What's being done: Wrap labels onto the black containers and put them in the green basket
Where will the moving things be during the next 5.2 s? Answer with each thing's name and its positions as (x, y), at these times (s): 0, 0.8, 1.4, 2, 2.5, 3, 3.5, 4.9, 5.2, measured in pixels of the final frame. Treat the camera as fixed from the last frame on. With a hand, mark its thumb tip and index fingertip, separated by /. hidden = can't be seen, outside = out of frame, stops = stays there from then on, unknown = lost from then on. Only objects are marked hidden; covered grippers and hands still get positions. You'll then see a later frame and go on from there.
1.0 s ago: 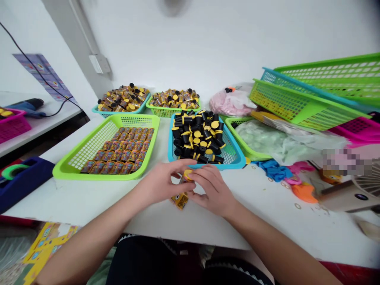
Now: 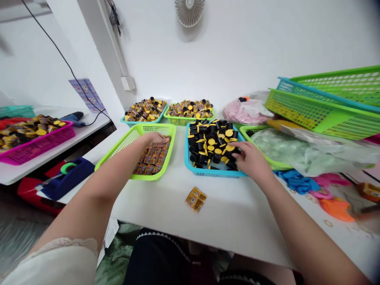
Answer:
black container with yellow lid: (233, 149) (237, 155) (241, 152) (238, 160) (226, 172) (226, 176) (217, 179) (208, 173) hidden
yellow printed label sleeve: hidden (195, 208) (197, 195) (217, 173) (213, 179) (216, 180) (209, 181) (207, 179) hidden
left hand: (170, 141)/(166, 144) (194, 249)/(198, 223) (190, 202)/(192, 209) (217, 174)/(218, 175) (211, 179)/(217, 166) (209, 179)/(218, 164) (216, 188)/(204, 153) (214, 179)/(207, 158) (180, 141)/(176, 141)
right hand: (236, 155)/(228, 146) (241, 161)/(235, 152) (241, 159)/(240, 148) (241, 163)/(237, 149) (229, 174)/(224, 164) (228, 177)/(222, 166) (222, 183)/(215, 171) (216, 184)/(217, 169) (227, 167)/(227, 160)

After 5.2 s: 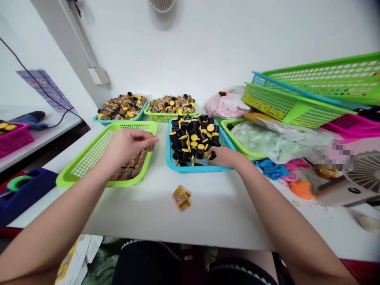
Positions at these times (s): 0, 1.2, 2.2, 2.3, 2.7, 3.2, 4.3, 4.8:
black container with yellow lid: hidden (220, 154) (209, 165) (207, 169) (204, 170) (198, 174) (194, 182) (190, 180)
yellow printed label sleeve: hidden hidden (201, 183) (201, 181) (196, 181) (191, 177) (193, 186) (187, 185)
left hand: (158, 140)/(154, 140) (178, 212)/(190, 201) (198, 183)/(191, 155) (197, 184)/(188, 153) (199, 179)/(177, 147) (199, 183)/(175, 146) (205, 191)/(192, 164) (203, 191)/(192, 170)
right hand: (210, 162)/(210, 155) (219, 157)/(216, 150) (213, 164)/(208, 158) (210, 167)/(205, 161) (206, 170)/(202, 161) (201, 179)/(197, 166) (194, 192)/(191, 174) (190, 192)/(189, 180)

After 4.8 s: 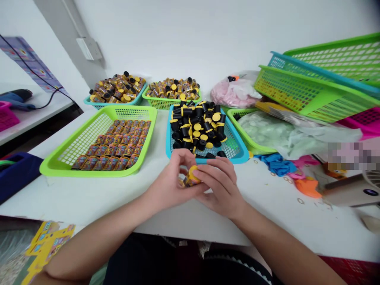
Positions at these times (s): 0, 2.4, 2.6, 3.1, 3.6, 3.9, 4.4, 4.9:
black container with yellow lid: hidden (232, 146) (226, 151) (206, 163) (196, 172) (193, 171) (189, 177) (187, 177)
yellow printed label sleeve: hidden (196, 184) (201, 170) (191, 172) (191, 174) (189, 172) (188, 183) (186, 182)
left hand: (206, 187)/(195, 163) (199, 191)/(186, 189) (206, 165)/(197, 180) (192, 172)/(194, 173) (199, 181)/(196, 161) (197, 177)/(186, 148) (201, 186)/(182, 144) (204, 186)/(193, 156)
right hand: (191, 187)/(192, 176) (226, 148)/(226, 136) (220, 157)/(222, 143) (213, 160)/(208, 154) (201, 178)/(200, 165) (206, 165)/(205, 162) (189, 187)/(186, 170) (187, 190)/(186, 172)

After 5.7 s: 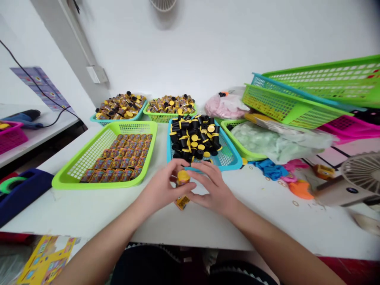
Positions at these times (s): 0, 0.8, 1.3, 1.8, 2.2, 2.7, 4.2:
black container with yellow lid: hidden (222, 147) (221, 150) (219, 152) (220, 153) (215, 157) (203, 181)
yellow printed label sleeve: hidden hidden hidden (178, 214) (174, 202) hidden (192, 184)
left hand: (193, 185)/(186, 166) (130, 138)/(125, 137) (136, 134)/(131, 126) (175, 245)/(179, 225) (167, 221)/(176, 214) (203, 178)/(198, 178) (202, 189)/(194, 182)
right hand: (189, 189)/(189, 172) (220, 151)/(223, 142) (219, 154)/(221, 146) (219, 156)/(218, 149) (218, 157)/(218, 149) (214, 162)/(219, 149) (207, 190)/(204, 175)

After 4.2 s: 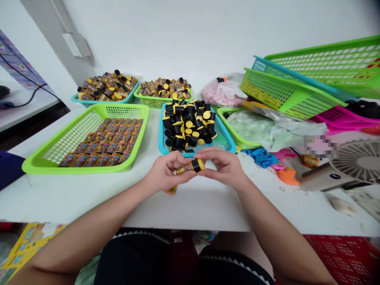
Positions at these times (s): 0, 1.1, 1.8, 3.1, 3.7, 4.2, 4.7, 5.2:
black container with yellow lid: (195, 165) (182, 168) hidden hidden hidden hidden hidden hidden
black container with yellow lid: hidden hidden hidden (221, 148) (219, 150) (209, 152) (201, 160) (193, 166)
yellow printed label sleeve: hidden hidden hidden (162, 221) (165, 185) (191, 165) (191, 165) (189, 169)
left hand: (194, 173)/(186, 167) (198, 177)/(192, 147) (114, 121)/(105, 117) (149, 246)/(165, 230) (166, 183)/(175, 181) (193, 158)/(188, 172) (188, 162)/(194, 156) (196, 175)/(191, 142)
right hand: (199, 174)/(197, 158) (184, 179)/(180, 168) (197, 147)/(194, 136) (216, 153)/(218, 143) (213, 155)/(214, 141) (216, 151)/(210, 142) (205, 157)/(200, 152) (196, 171)/(190, 157)

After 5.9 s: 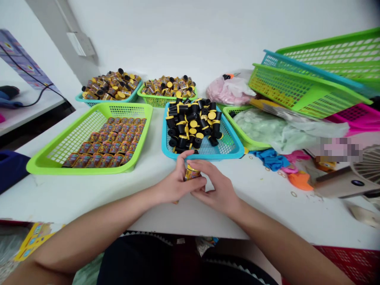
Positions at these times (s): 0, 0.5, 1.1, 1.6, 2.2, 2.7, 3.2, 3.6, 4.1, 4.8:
black container with yellow lid: (192, 173) (188, 171) (122, 134) hidden hidden hidden hidden hidden hidden hidden
black container with yellow lid: hidden hidden hidden hidden (227, 137) (224, 140) (218, 147) (213, 159) (204, 164) (194, 174)
yellow printed label sleeve: (192, 177) (187, 177) (114, 138) hidden hidden hidden hidden hidden hidden hidden
yellow printed label sleeve: hidden hidden hidden hidden hidden (167, 221) (196, 172) (195, 167) (193, 168) (188, 175)
left hand: (206, 181)/(194, 153) (203, 178)/(191, 149) (138, 142)/(132, 133) (107, 122)/(103, 119) (176, 214)/(178, 189) (150, 242)/(169, 227) (205, 175)/(200, 171) (195, 168)/(195, 160) (193, 170)/(198, 168) (197, 182)/(202, 156)
right hand: (191, 186)/(189, 167) (192, 182)/(190, 171) (197, 143)/(196, 135) (201, 143)/(202, 136) (223, 141)/(225, 130) (221, 143)/(220, 134) (219, 152)/(219, 138) (216, 161)/(212, 152) (208, 162)/(202, 160) (202, 181)/(195, 168)

